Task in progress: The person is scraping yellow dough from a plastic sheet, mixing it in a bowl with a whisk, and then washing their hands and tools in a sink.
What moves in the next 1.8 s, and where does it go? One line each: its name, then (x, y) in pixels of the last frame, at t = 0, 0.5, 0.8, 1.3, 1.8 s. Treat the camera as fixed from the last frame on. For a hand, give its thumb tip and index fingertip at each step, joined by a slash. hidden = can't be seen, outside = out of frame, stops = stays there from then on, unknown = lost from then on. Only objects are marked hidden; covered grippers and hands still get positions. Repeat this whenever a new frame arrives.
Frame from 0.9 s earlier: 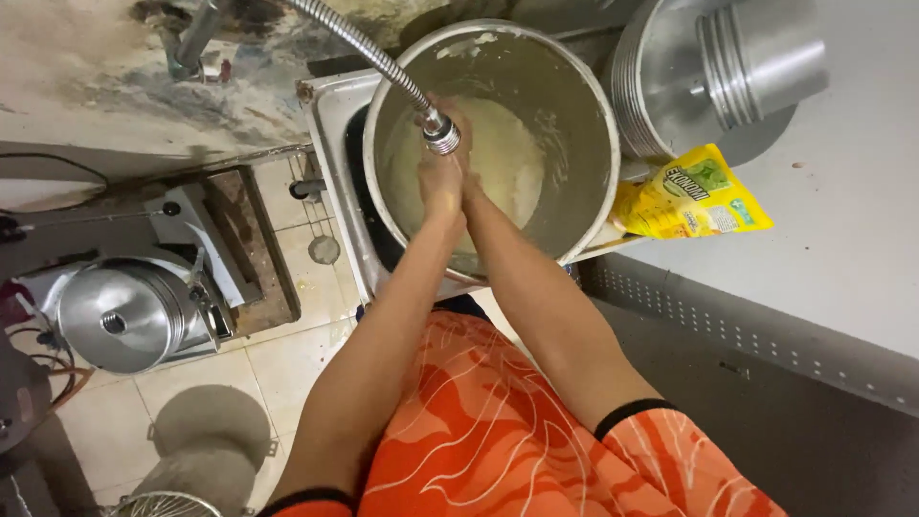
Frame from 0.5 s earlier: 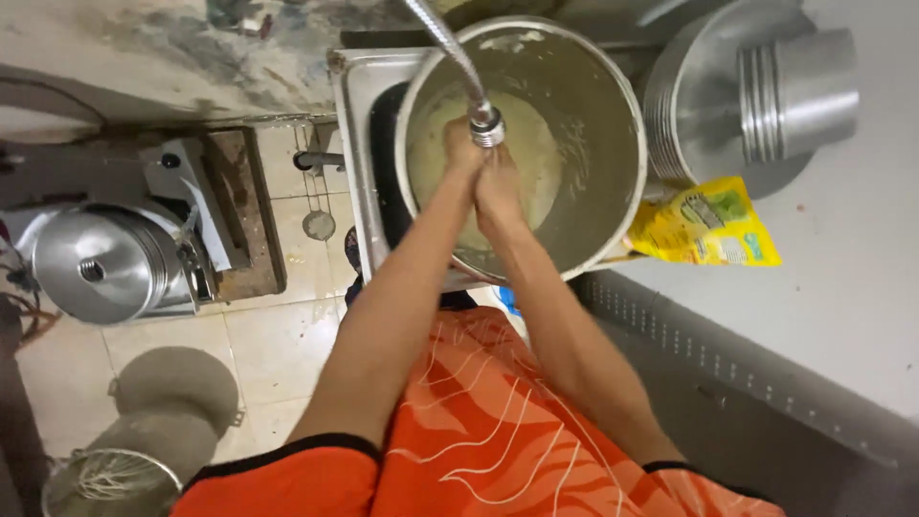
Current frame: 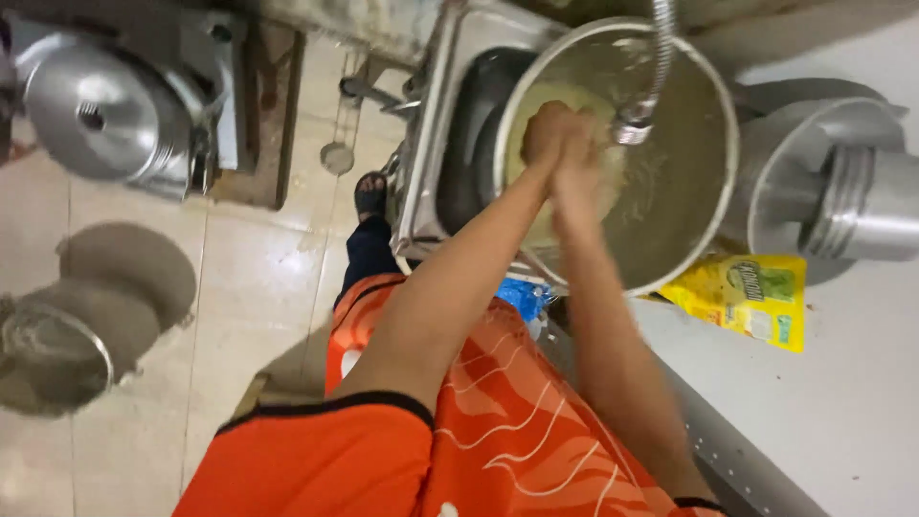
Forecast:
left hand: (577, 114)/(572, 128) (581, 144)/(579, 160) (573, 140)/(560, 149) (582, 148)/(583, 133) (583, 139)/(576, 125)
right hand: (578, 112)/(589, 118) (601, 104)/(561, 95) (572, 146)/(574, 139) (570, 101)/(560, 113) (585, 132)/(576, 155)

